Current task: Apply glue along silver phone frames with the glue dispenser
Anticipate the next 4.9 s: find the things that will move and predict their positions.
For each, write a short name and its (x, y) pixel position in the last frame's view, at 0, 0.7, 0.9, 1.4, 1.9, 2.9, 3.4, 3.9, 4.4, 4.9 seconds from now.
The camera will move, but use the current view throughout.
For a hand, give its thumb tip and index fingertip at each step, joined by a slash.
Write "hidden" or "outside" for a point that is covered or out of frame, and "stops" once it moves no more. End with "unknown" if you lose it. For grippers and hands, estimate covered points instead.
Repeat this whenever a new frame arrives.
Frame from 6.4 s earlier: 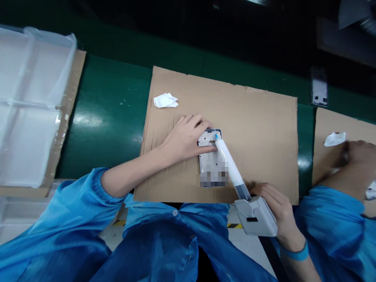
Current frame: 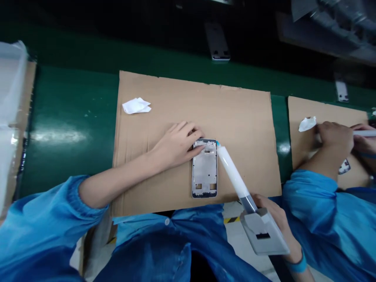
silver phone frame: (205, 168) (204, 165) (201, 160) stops
glue dispenser with white barrel: (248, 204) (250, 205) (250, 204) (240, 194) (238, 192) stops
left hand: (202, 146)/(200, 141) (201, 142)/(201, 137) (199, 137)/(200, 134) stops
right hand: (266, 202)/(267, 213) (241, 210)/(253, 214) (248, 205)/(253, 211) (246, 199)/(246, 202) stops

